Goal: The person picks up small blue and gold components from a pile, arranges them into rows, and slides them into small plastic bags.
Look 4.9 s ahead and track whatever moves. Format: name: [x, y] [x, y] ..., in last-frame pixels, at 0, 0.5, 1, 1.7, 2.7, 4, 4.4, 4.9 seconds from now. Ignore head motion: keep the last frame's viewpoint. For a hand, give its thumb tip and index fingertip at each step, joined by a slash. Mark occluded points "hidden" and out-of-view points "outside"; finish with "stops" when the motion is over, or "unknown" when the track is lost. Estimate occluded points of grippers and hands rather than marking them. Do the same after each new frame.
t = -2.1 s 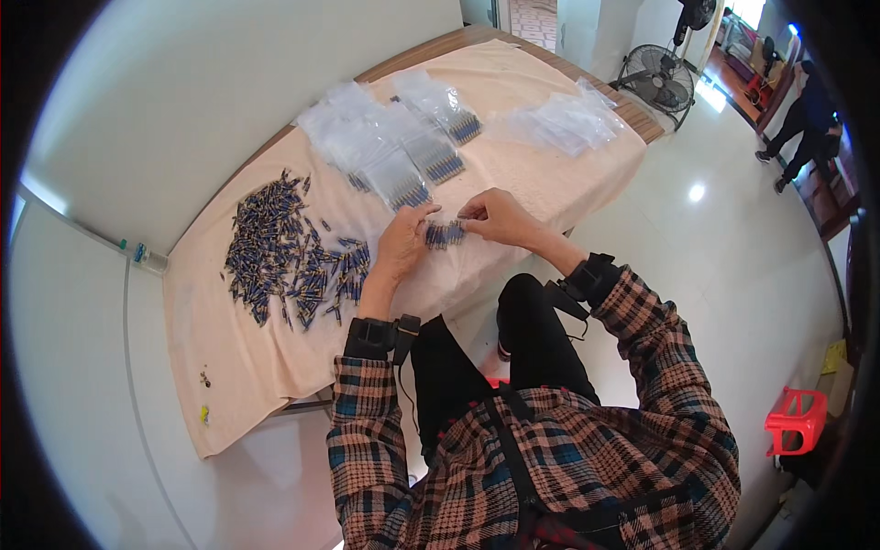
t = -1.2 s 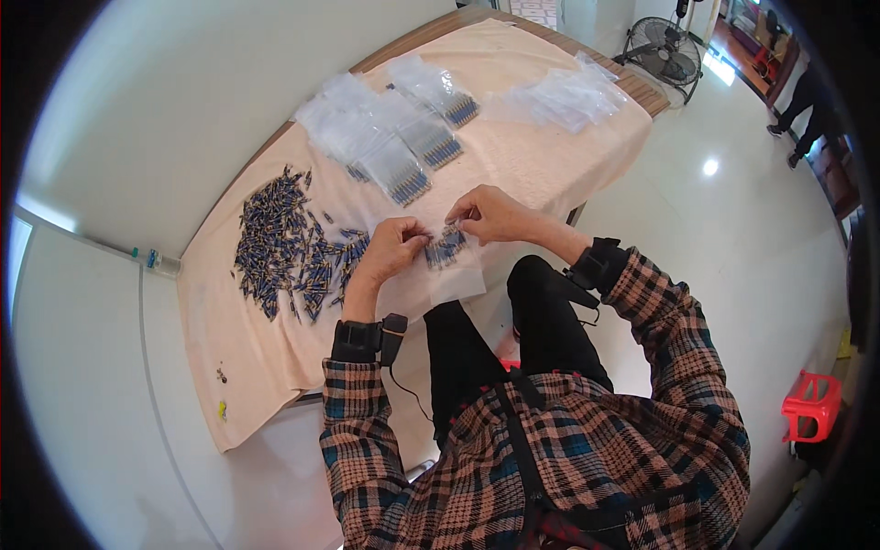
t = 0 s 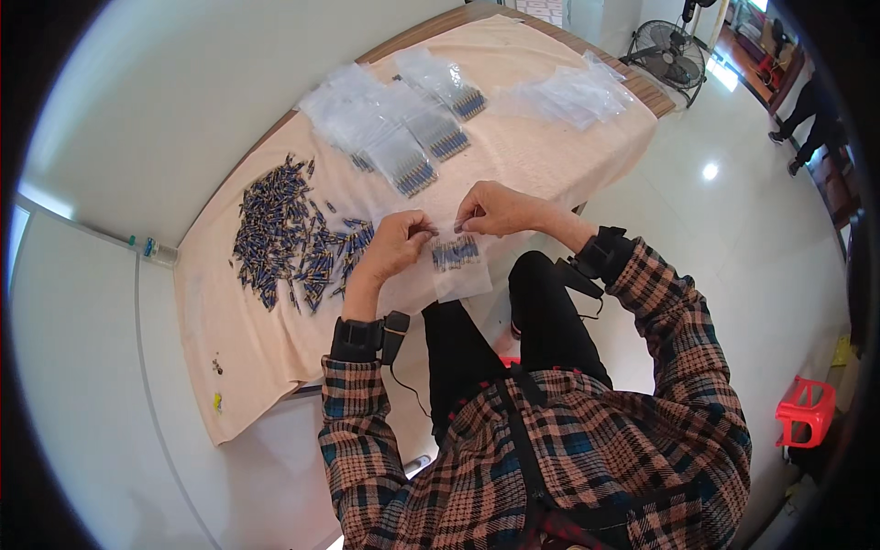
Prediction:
clear plastic bag with a row of blue and gold components: [457, 260] [460, 265] [447, 257] [427, 246] [426, 253] [413, 227] [413, 224] [423, 209]
left hand: [428, 239]/[429, 236] [435, 259]/[428, 257] [432, 264]/[428, 244] [454, 273]/[458, 257] [438, 274]/[455, 253] [419, 242]/[430, 233] [429, 240]/[433, 236] [426, 231]/[426, 222]
right hand: [464, 231]/[462, 231] [461, 235]/[462, 230] [444, 239]/[447, 237] [427, 211]/[428, 216] [427, 218]/[425, 220] [440, 216]/[439, 212] [438, 231]/[437, 225] [447, 221]/[446, 214]

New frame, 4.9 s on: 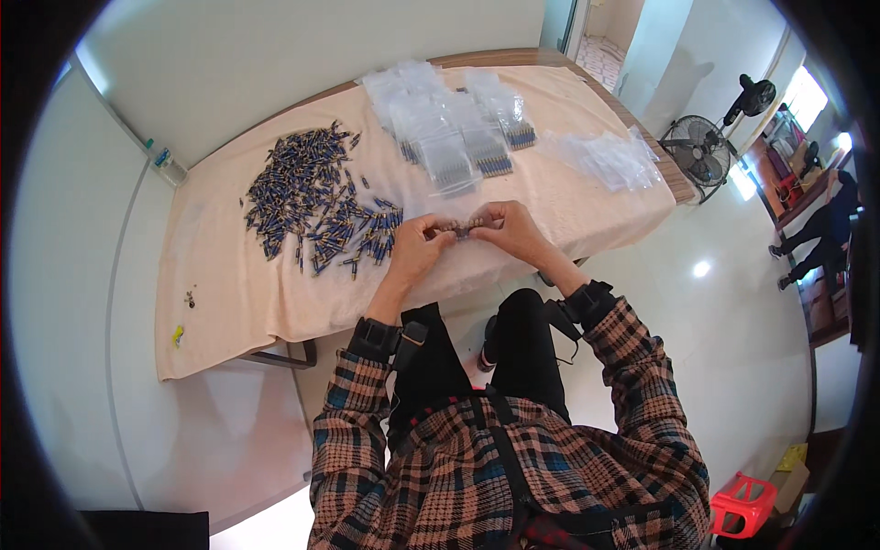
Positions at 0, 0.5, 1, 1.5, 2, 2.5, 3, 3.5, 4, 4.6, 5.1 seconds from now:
clear plastic bag with a row of blue and gold components: [454, 213] [457, 210] [462, 212] [490, 209] [522, 185] [507, 118] [507, 121] [500, 115] [502, 109] [508, 118] [508, 118]
small clear plastic bag: hidden hidden hidden hidden hidden hidden hidden hidden hidden [636, 148] [617, 130]
left hand: [450, 234]/[452, 226] [457, 232]/[459, 224] [460, 235]/[461, 229] [486, 219]/[487, 216] [519, 197]/[519, 190] [501, 256]/[507, 246] [501, 257]/[509, 254] [499, 258]/[508, 255] [494, 258]/[501, 257] [488, 258]/[495, 258] [486, 261]/[489, 258]
right hand: [472, 231]/[473, 225] [470, 229]/[468, 221] [471, 232]/[470, 225] [500, 225]/[494, 219] [530, 205]/[526, 199] [520, 136]/[519, 126] [525, 139]/[532, 140] [488, 143]/[491, 122] [512, 132]/[515, 123] [617, 138]/[623, 135] [618, 126]/[613, 112]

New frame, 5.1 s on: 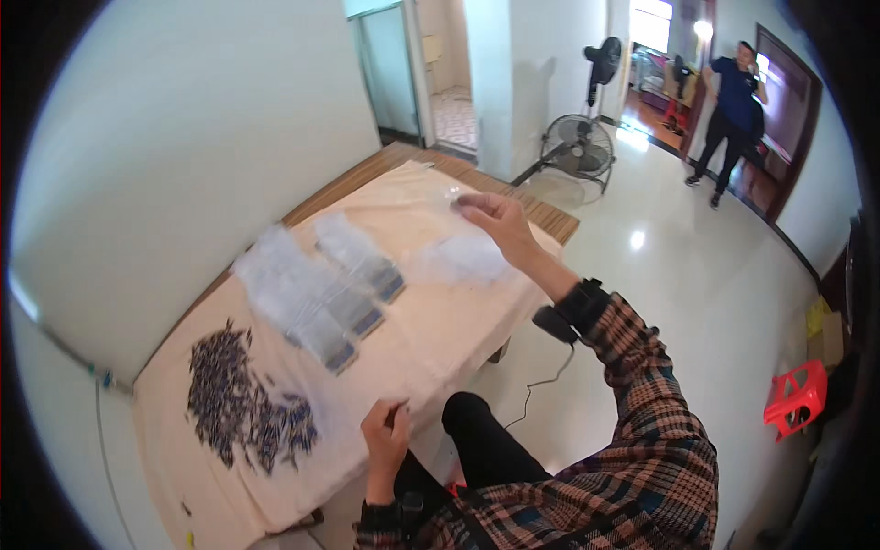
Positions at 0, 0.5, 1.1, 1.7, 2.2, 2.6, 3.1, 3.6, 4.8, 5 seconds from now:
small clear plastic bag: [470, 217] [337, 461] [362, 467] [352, 431] [350, 437] [358, 431] [368, 421] [360, 424] [366, 431] [369, 428]
left hand: [400, 405]/[402, 399] [337, 466]/[339, 458] [346, 471]/[348, 476] [341, 460]/[333, 460] [361, 450]/[353, 448] [354, 441]/[349, 435] [375, 427]/[368, 423] [357, 430]/[353, 430] [355, 441]/[358, 447] [358, 438]/[361, 444]
right hand: [468, 214]/[461, 199] [342, 451]/[329, 436] [365, 435]/[367, 438] [377, 445]/[386, 448] [373, 449]/[379, 445] [377, 457]/[381, 449] [378, 414]/[376, 407] [390, 442]/[382, 435] [398, 445]/[374, 437] [404, 434]/[387, 436]

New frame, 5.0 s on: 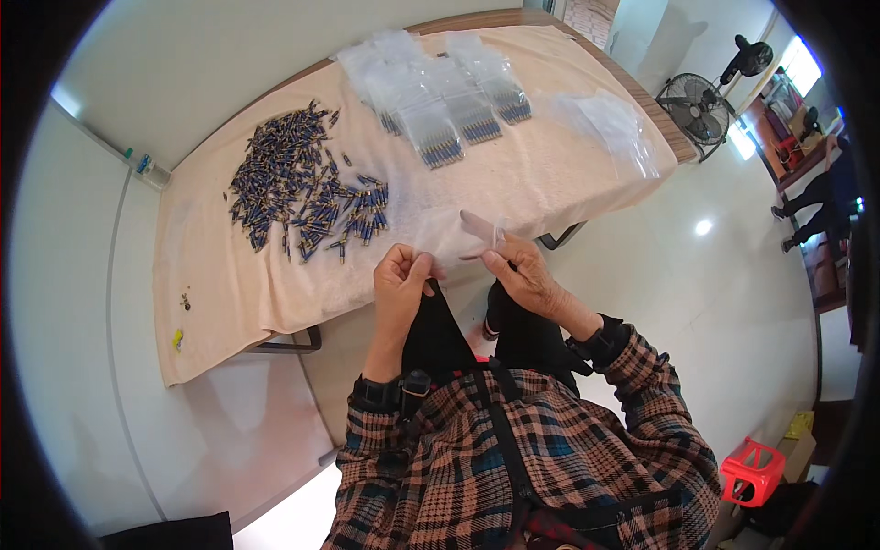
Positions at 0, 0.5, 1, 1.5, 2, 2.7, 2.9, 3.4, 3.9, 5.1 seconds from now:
small clear plastic bag: [447, 239] [442, 224] [446, 204] [452, 197] [452, 202] [450, 194] [460, 189] stops
loose handful of blue and gold components: hidden hidden hidden hidden hidden hidden [356, 211] [349, 211] [323, 211] [338, 219]
left hand: [427, 250]/[426, 258] [415, 216]/[417, 222] [413, 191]/[420, 200] [419, 193]/[416, 185] [431, 211]/[419, 191] [435, 227]/[437, 215] [435, 230]/[436, 217] [365, 242]/[358, 231] [321, 234]/[305, 225] [359, 231]/[351, 217]
right hand: [485, 257]/[464, 255] [488, 226]/[479, 227] [492, 211]/[484, 212] [497, 202]/[493, 204] [501, 194]/[495, 193] [505, 197]/[509, 178] [518, 191]/[518, 170] [395, 218]/[392, 204] [354, 202]/[348, 184] [369, 221]/[356, 209]

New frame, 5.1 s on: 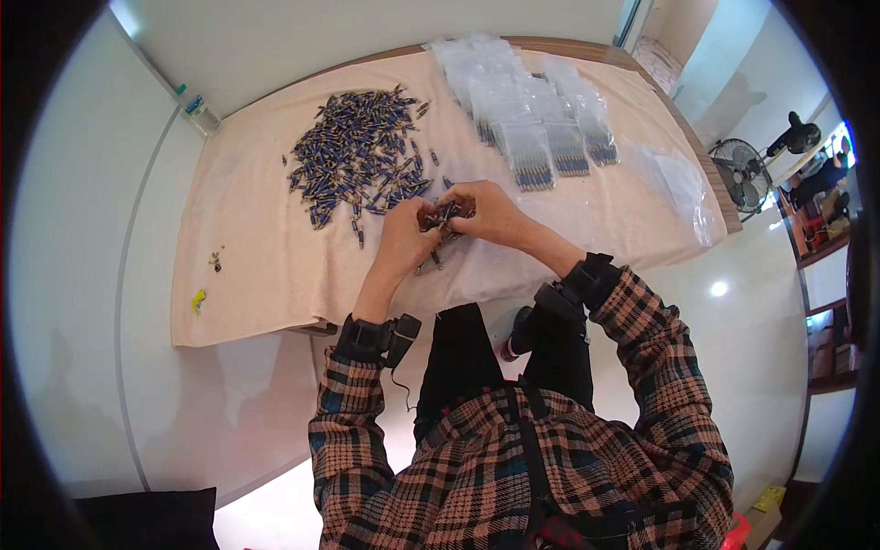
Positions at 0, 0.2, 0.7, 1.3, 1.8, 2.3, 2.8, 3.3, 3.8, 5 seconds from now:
small row of blue and gold components: hidden hidden hidden hidden [445, 218] [446, 227] [460, 233] [484, 230] [505, 244] [558, 267]
left hand: [438, 233]/[431, 215] [435, 234]/[434, 223] [419, 225]/[421, 217] [420, 229]/[421, 220] [416, 219]/[418, 218] [435, 232]/[437, 231] [447, 232]/[447, 226] [480, 246]/[477, 237] [493, 248]/[489, 233] [546, 263]/[544, 265]
right hand: [454, 226]/[442, 210] [463, 228]/[448, 214] [480, 226]/[468, 209] [468, 248]/[454, 231] [457, 224]/[456, 222] [456, 214]/[450, 223] [472, 238]/[466, 229] [490, 239]/[479, 233] [515, 242]/[507, 248] [572, 266]/[566, 257]

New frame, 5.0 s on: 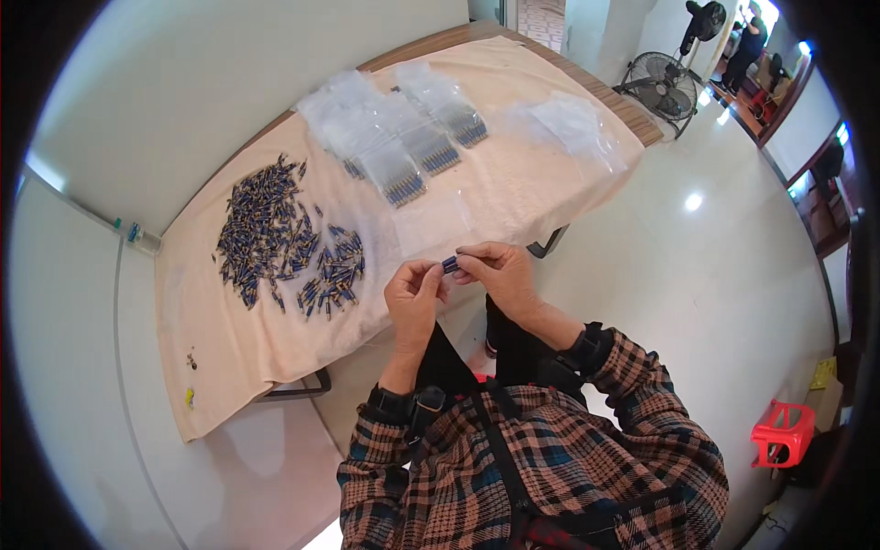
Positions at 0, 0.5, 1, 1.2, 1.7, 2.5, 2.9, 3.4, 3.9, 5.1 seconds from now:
small row of blue and gold components: [450, 264] [483, 200] [467, 208] [460, 211] [454, 214] [451, 207] [450, 210] [450, 210] stops
left hand: [436, 266]/[437, 267] [424, 243]/[420, 226] [425, 244]/[421, 227] [427, 245]/[423, 227] [449, 257]/[451, 234] stops
right hand: [461, 258]/[454, 251] [493, 190]/[489, 191] [475, 198]/[474, 200] [471, 205]/[470, 206] [467, 208]/[467, 207] [464, 213]/[453, 195] [468, 212]/[455, 190] [470, 211]/[458, 192] [470, 207]/[457, 182] [465, 203]/[458, 193]

